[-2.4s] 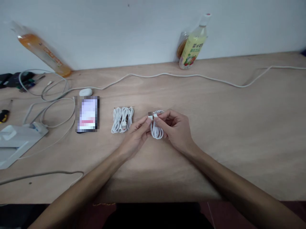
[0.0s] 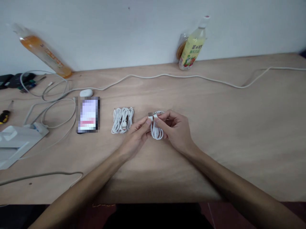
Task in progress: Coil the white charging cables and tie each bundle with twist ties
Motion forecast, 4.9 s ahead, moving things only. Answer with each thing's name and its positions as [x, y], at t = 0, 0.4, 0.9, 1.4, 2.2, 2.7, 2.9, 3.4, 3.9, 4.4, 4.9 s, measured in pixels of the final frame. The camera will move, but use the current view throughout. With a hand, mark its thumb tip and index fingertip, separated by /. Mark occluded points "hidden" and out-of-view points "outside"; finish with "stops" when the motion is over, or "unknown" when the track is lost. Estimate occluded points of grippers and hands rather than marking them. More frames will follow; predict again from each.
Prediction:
white charging cable: [157, 127] [157, 127] [157, 127] [156, 126] [155, 123] [153, 121] [153, 121] [154, 124] [153, 129] [152, 128] [152, 125]
left hand: [156, 118]/[163, 115] [155, 118]/[164, 115] [154, 117]/[161, 118] [154, 118]/[158, 120] [153, 119]/[150, 124] [151, 118]/[147, 123] [149, 116]/[144, 119] [157, 121]/[161, 117] [154, 118]/[166, 111] [154, 116]/[159, 112] [154, 116]/[160, 116]
right hand: [152, 119]/[158, 123] [152, 118]/[158, 123] [152, 118]/[157, 123] [151, 118]/[157, 121] [159, 113]/[159, 121] [159, 111]/[160, 118] [159, 111]/[160, 118] [158, 111]/[159, 119] [155, 114]/[155, 122] stops

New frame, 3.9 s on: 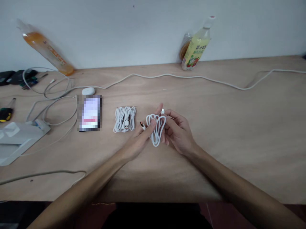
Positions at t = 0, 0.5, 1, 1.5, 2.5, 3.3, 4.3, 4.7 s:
white charging cable: [156, 128] [155, 127] [155, 125] [153, 125] [151, 128] [150, 131] [155, 122] [155, 121]
left hand: [158, 117]/[169, 110] [158, 115]/[162, 112] [157, 115]/[163, 115] [155, 114]/[164, 111] [160, 119]/[161, 106] [163, 120]/[165, 109] [153, 116]/[161, 110] [151, 115]/[162, 109]
right hand: [159, 113]/[158, 121] [158, 112]/[160, 118] [157, 112]/[158, 122] [154, 117]/[153, 122] [149, 124]/[155, 134] [147, 128]/[158, 140] [162, 111]/[162, 124] [165, 106]/[172, 126]

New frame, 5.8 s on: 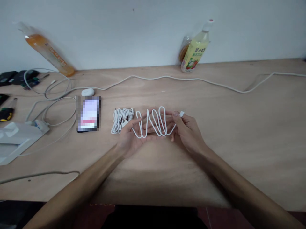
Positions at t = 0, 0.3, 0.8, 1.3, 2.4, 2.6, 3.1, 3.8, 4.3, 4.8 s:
left hand: [143, 118]/[152, 107] [143, 118]/[152, 106] [143, 118]/[152, 106] [143, 119]/[153, 106] [145, 122]/[151, 105] [145, 123]/[153, 105] [146, 125]/[154, 107] [140, 124]/[156, 106] [141, 121]/[156, 110] [145, 124]/[157, 110]
right hand: [169, 110]/[158, 117] [163, 116]/[156, 114] [164, 115]/[156, 112] [160, 121]/[156, 117] [159, 122]/[159, 117] [158, 123]/[160, 118] [158, 123]/[158, 119] stops

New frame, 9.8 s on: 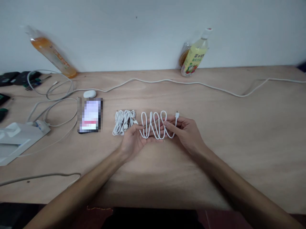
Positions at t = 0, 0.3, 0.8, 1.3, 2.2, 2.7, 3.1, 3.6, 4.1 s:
right hand: [160, 122]/[159, 122] [162, 120]/[162, 121] [167, 116]/[166, 117] [167, 115]/[165, 119] [167, 115]/[165, 120] [173, 110]/[166, 119] stops

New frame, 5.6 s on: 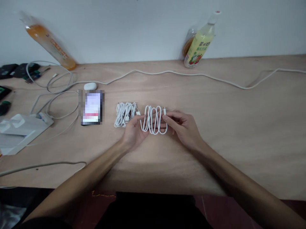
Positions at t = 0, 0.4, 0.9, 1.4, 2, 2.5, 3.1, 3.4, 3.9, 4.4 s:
white charging cable: [153, 120] [153, 121] [154, 121] [159, 131] [157, 143] [164, 131] [163, 133] [165, 131] stops
left hand: [147, 115]/[157, 105] [150, 117]/[163, 111] [168, 135]/[159, 128] [164, 149]/[174, 128] [165, 160]/[167, 148] [161, 124]/[162, 136] [160, 124]/[159, 140] [160, 128]/[161, 133] [165, 130]/[160, 133] [160, 128]/[160, 137]
right hand: [162, 115]/[158, 118] [158, 120]/[160, 121] [157, 124]/[162, 118] [160, 134]/[157, 125] [159, 136]/[159, 144] [166, 121]/[167, 132] [161, 124]/[163, 136] [162, 121]/[166, 134] [160, 121]/[165, 135] [163, 123]/[168, 138]

